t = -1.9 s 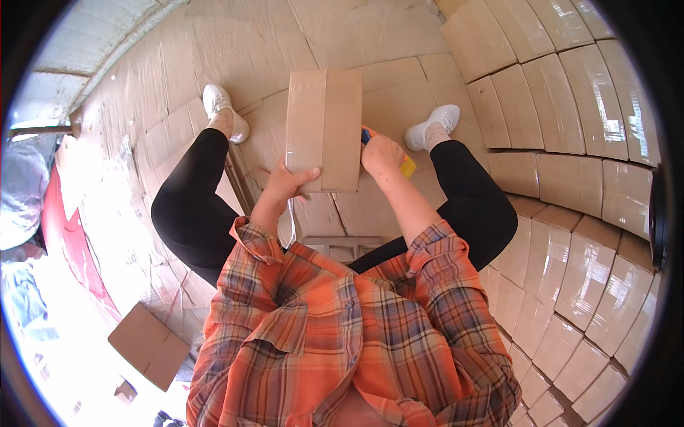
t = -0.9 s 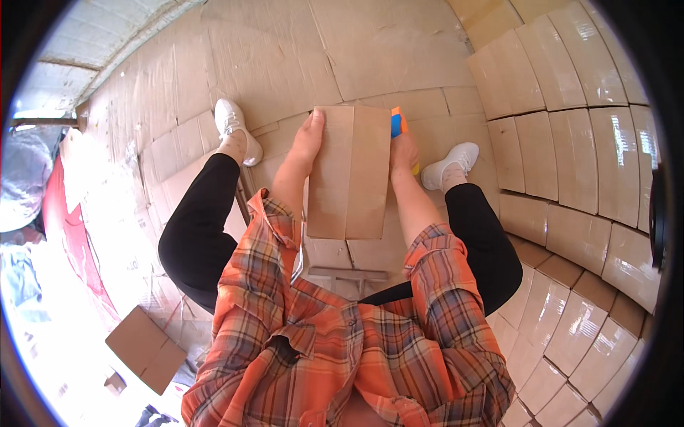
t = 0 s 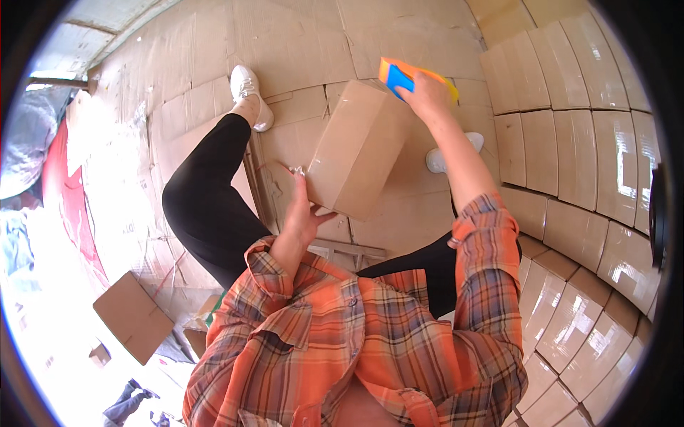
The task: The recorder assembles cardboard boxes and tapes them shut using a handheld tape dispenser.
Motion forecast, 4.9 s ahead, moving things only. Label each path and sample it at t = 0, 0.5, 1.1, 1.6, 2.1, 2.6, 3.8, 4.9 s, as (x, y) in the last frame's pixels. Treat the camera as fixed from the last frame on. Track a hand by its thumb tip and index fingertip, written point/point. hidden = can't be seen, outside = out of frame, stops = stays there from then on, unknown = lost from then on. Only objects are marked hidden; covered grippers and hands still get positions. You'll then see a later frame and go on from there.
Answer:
brown cardboard box: (358, 149) (378, 149) (387, 121) (387, 121) (387, 121) (387, 121) (362, 144) (404, 133)
blue and orange tape dispenser: (411, 81) (453, 166) (450, 149) (403, 149) (398, 127) (385, 120) (375, 124) (480, 160)
left hand: (299, 172)/(310, 177) (333, 109)/(313, 105) (355, 110)/(379, 118) (352, 128)/(353, 133) (294, 110)/(293, 117) (292, 114)/(293, 118) (317, 136)/(328, 134) (350, 149)/(335, 113)
right hand: (399, 89)/(416, 83) (451, 158)/(464, 162) (478, 165)/(465, 143) (423, 156)/(421, 148) (404, 126)/(416, 129) (380, 118)/(406, 121) (374, 121)/(400, 123) (491, 165)/(486, 156)

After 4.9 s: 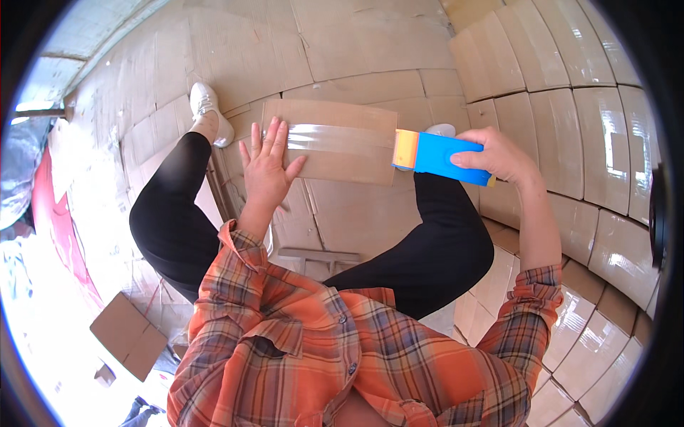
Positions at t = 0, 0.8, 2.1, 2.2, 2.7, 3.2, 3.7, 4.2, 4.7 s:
brown cardboard box: (331, 142) (353, 139) (367, 131) (364, 131) (352, 132) (347, 131) (335, 134) (336, 135) (346, 145)
blue and orange tape dispenser: (440, 156) (432, 152) (424, 155) (422, 153) (407, 148) (408, 139) (417, 138) (404, 141) (404, 141)
left hand: (304, 158)/(284, 123) (391, 176)/(378, 127) (393, 171)/(395, 132) unknown
right hand: (451, 161)/(449, 150) (440, 153)/(438, 148) (430, 158)/(432, 154) (424, 154)/(429, 152) (393, 139)/(407, 134) (382, 138)/(398, 136) (404, 125)/(399, 126) (376, 125)/(393, 114) (372, 122)/(381, 117)

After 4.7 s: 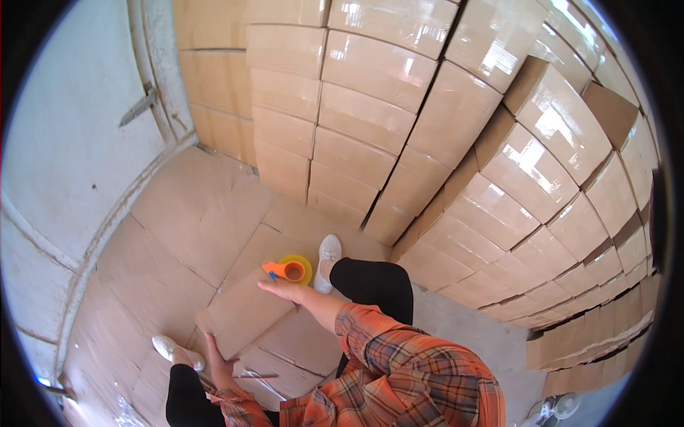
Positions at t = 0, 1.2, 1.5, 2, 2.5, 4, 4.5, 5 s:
brown cardboard box: (246, 312) (265, 220) (284, 206) (583, 139) (626, 130) (562, 105) hidden hidden
left hand: (206, 335)/(221, 332) (261, 325)/(232, 301) (276, 318)/(230, 293) (463, 223)/(451, 178) (605, 95)/(582, 44) (238, 357)/(229, 336) (247, 374)/(232, 357) outside
right hand: (258, 285)/(265, 275) (363, 260)/(370, 209) (399, 229)/(401, 203) (601, 237)/(631, 216) unknown

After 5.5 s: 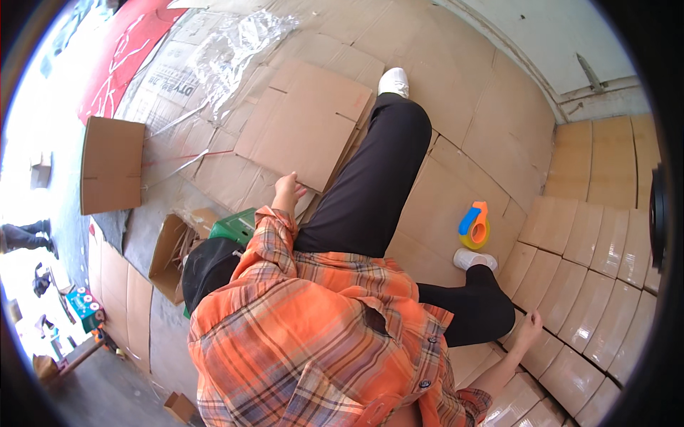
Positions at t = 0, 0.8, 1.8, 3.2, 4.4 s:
brown cardboard box: (302, 124) (281, 52) (480, 224) (462, 210) (462, 189)
left hand: (296, 171)/(292, 174) (277, 77)/(278, 72) (405, 231)/(435, 214) (474, 183)/(481, 166) (443, 226)/(428, 216)
right hand: (531, 314)/(535, 311) (534, 307)/(538, 303) (504, 233)/(504, 227) (449, 235)/(460, 230) (481, 212)/(484, 208)

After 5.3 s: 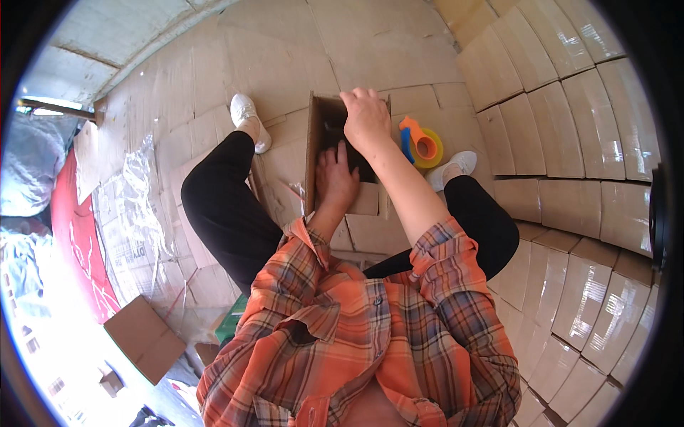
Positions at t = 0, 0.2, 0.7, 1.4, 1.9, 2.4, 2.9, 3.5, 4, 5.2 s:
blue and orange tape dispenser: (421, 144) (421, 144) (421, 144) (421, 144) (421, 144) (421, 144) (421, 144) (419, 141) (427, 134) (353, 119)
brown cardboard box: (347, 153) (347, 153) (350, 153) (345, 154) (344, 155) (346, 160) (347, 163) (342, 165) (354, 163) (350, 169)
left hand: (355, 169)/(340, 146) (357, 160)/(335, 131) (353, 169)/(334, 131) (342, 157)/(336, 135) (319, 147)/(303, 124) (354, 167)/(345, 138) (350, 167)/(346, 143) (345, 172)/(350, 151) (353, 171)/(359, 149) (312, 119)/(331, 124)
right hand: (350, 111)/(344, 95) (344, 138)/(344, 131) (389, 136)/(395, 115) (352, 145)/(364, 122) (351, 144)/(377, 120) (357, 155)/(379, 131) (357, 165)/(379, 140) (405, 152)/(421, 144) (432, 138)/(437, 137) (356, 110)/(367, 115)

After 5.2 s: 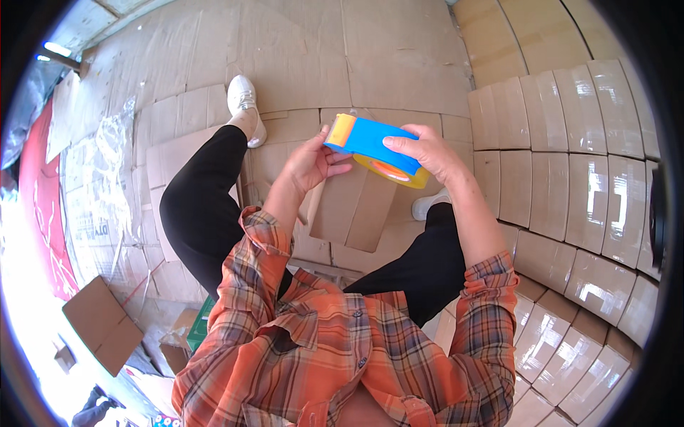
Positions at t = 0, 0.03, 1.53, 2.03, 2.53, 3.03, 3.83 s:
left hand: (324, 129)/(343, 139) (325, 129)/(342, 137) (325, 139)/(328, 145) (336, 146)/(332, 146) (329, 147)/(338, 143) (342, 177)/(327, 158) (359, 194)/(335, 154)
right hand: (386, 141)/(388, 144) (386, 141)/(388, 143) (386, 150)/(403, 159) (383, 146)/(402, 158) (382, 145)/(400, 155) (376, 140)/(396, 151) (363, 145)/(386, 150)

